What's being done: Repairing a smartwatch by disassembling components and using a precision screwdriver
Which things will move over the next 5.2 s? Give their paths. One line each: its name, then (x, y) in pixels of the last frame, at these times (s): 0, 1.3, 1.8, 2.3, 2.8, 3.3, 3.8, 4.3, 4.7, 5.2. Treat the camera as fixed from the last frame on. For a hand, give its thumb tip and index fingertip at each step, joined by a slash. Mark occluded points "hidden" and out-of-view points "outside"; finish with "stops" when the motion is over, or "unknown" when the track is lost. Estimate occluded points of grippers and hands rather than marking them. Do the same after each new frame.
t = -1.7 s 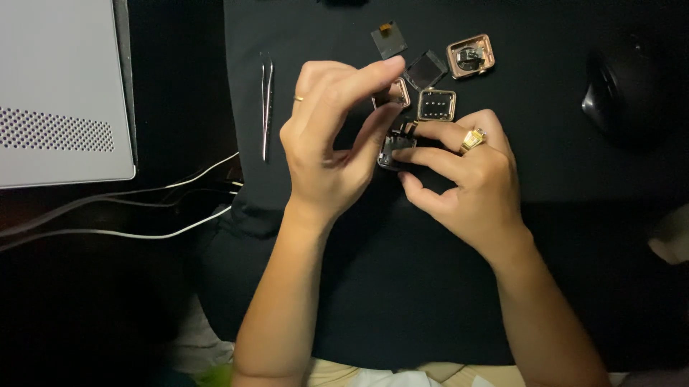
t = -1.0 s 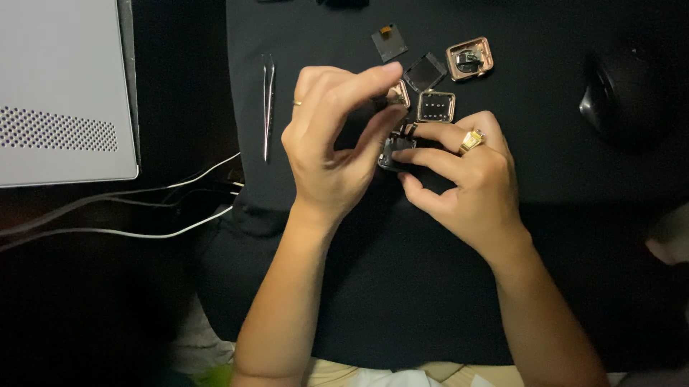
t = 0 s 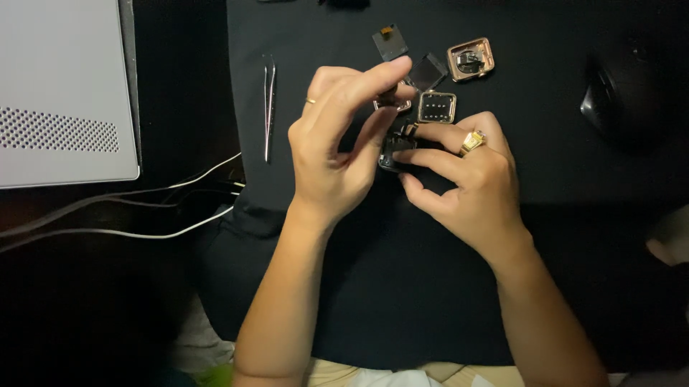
black precision screwdriver: (386, 99) (385, 98) (381, 107) (389, 110) (397, 113) (390, 111) (384, 110) (383, 109) (383, 109) (356, 97)
left hand: (389, 99)/(401, 69) (389, 105)/(399, 61) (401, 105)/(391, 69) (394, 109)/(404, 79) (398, 114)/(404, 90) (402, 110)/(398, 87) (389, 112)/(401, 76) (401, 109)/(397, 78) (380, 108)/(400, 73) (385, 115)/(386, 87)

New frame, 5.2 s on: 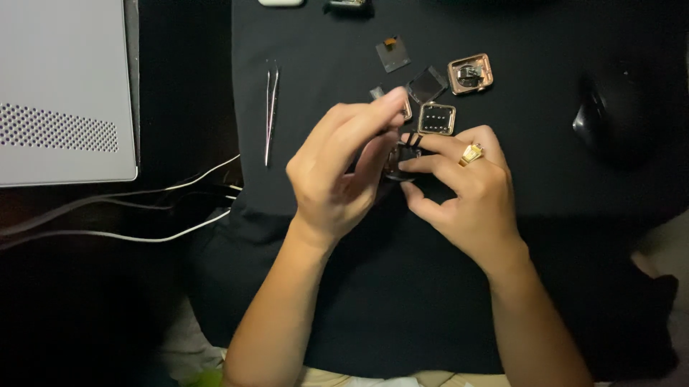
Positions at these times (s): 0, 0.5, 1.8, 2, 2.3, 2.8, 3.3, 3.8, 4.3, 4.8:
black precision screwdriver: (361, 107) (340, 97) (327, 93) (326, 87) (328, 93) (334, 56) (347, 9) (391, 118) (398, 122) (390, 115)
gold watch case with dotted black interior: (436, 119) (436, 119) (462, 138) (462, 137) (462, 139) (463, 137) stops
black display panel with orange ribbon cable: (392, 54) (392, 54) (392, 54) (392, 54) (392, 54) (392, 54) (414, 111) (442, 187) (438, 196) (433, 193)
left hand: (390, 125)/(394, 100) (383, 117)/(385, 83) (374, 125)/(358, 104) (359, 130)/(345, 122) (373, 129)/(357, 119) (381, 90)/(373, 62) (389, 48)/(384, 55) (430, 153)/(433, 161) (428, 156)/(432, 170) (425, 151)/(425, 166)
right hand: (405, 176)/(403, 167) (426, 155)/(447, 157) (458, 148)/(469, 149) (460, 147)/(471, 149) (461, 148)/(470, 150) (460, 147)/(470, 146) (452, 149)/(474, 133) (444, 174)/(441, 178) (457, 185)/(443, 192) (446, 195)/(445, 195)

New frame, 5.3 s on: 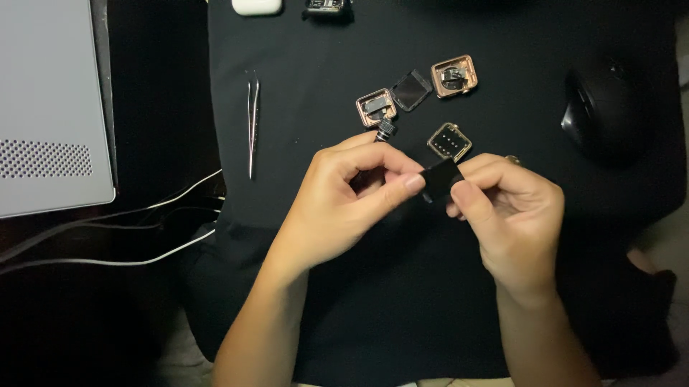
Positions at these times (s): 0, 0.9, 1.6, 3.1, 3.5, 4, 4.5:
black precision screwdriver: (383, 134) (379, 134) (377, 131) (308, 100) (308, 127) stops
black display panel with orange ribbon cable: (440, 181) (434, 179) (444, 164) (450, 145) (427, 161) (435, 164) (469, 137)
left hand: (422, 179)/(422, 182) (410, 170)/(413, 184) (418, 172)/(423, 171) (300, 145)/(320, 103) (415, 167)/(420, 145) (424, 164)/(426, 159) (318, 34)/(316, 4)
right hand: (453, 180)/(454, 204) (458, 184)/(455, 193) (440, 178)/(444, 179) (459, 142)/(463, 144) (446, 154)/(441, 162) (438, 149)/(438, 159) (471, 139)/(485, 138)

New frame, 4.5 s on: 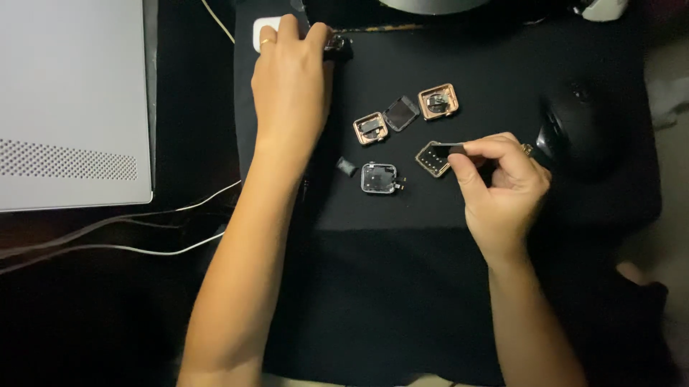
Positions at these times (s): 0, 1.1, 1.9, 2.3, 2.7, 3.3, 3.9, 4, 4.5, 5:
black display panel with orange ribbon cable: (449, 149) (424, 156) (408, 171) (413, 172) (411, 181) (413, 181) (414, 188) (409, 182) (412, 186) (414, 189)
black watch body with exposed circuitry: (336, 45) (349, 90) stops
left hand: (324, 65)/(322, 42) (328, 124)/(338, 119) (387, 165)/(389, 166) (397, 169)/(400, 154) (392, 171)/(400, 161) (399, 183)/(404, 162) (408, 175)/(406, 173) (420, 193)/(409, 172) (417, 185)/(416, 172) (410, 174)/(412, 175)
right hand: (453, 151)/(464, 150) (428, 155)/(445, 152) (405, 185)/(421, 164) (412, 190)/(431, 157) (406, 207)/(426, 159) (405, 207)/(424, 165) (399, 211)/(420, 163) (400, 206)/(417, 158) (396, 212)/(423, 166) (394, 207)/(426, 173)

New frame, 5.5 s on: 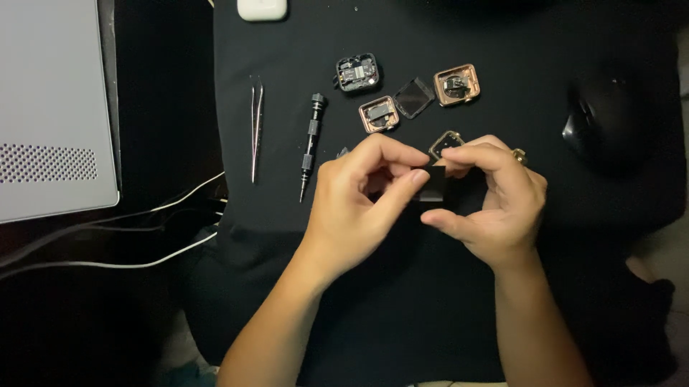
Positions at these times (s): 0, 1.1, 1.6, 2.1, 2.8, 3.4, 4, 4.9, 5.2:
black display panel with orange ribbon cable: (431, 183) (433, 177) (426, 178) (427, 190) (419, 183) (433, 189) (426, 196) (357, 111) (356, 62)
left hand: (423, 174)/(423, 164) (414, 167)/(416, 145) (437, 191)/(421, 167) (431, 179)/(420, 186) (437, 185)/(406, 190) (427, 176)/(423, 162) (371, 142)/(396, 180) (344, 113)/(345, 119) (336, 55)/(340, 74)
right hand: (423, 221)/(449, 153) (419, 204)/(441, 171) (425, 206)/(428, 196) (423, 213)/(431, 207) (426, 212)/(440, 207) (431, 213)/(432, 208) (427, 221)/(427, 213) (447, 168)/(461, 141) (447, 164)/(448, 155)

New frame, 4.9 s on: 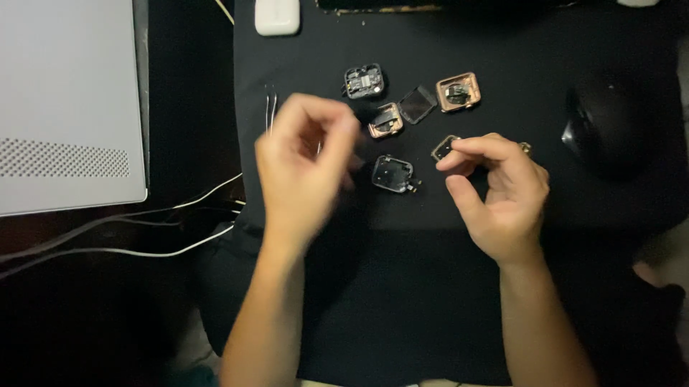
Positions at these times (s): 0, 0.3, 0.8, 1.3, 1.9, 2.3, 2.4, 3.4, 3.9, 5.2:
black precision screwdriver: (317, 143) (317, 143) (317, 143) (317, 143) (305, 127) (311, 110) (324, 122) (319, 133) hidden hidden
gold watch case with dotted black interior: (447, 149) (447, 149) (447, 149) (447, 149) (447, 149) (447, 149) (447, 149) (413, 191) stops
black display panel with orange ribbon cable: (361, 116) (361, 72) (354, 76) (344, 72) stops
left hand: (348, 118)/(349, 123) (342, 65)/(346, 83) (348, 92)/(350, 40) (308, 122)/(300, 98) (313, 135)/(305, 146) (332, 125)/(313, 78) (326, 139)/(335, 121) (347, 142)/(356, 135) (400, 175)/(361, 138) (400, 185)/(401, 162)
right hand: (446, 170)/(459, 144) (446, 166)/(446, 157) (445, 167)/(443, 162) (453, 162)/(447, 161) (384, 200)/(401, 159) (393, 197)/(420, 144) (415, 190)/(444, 129) (406, 208)/(413, 189) (408, 201)/(412, 193) (408, 199)/(412, 195)

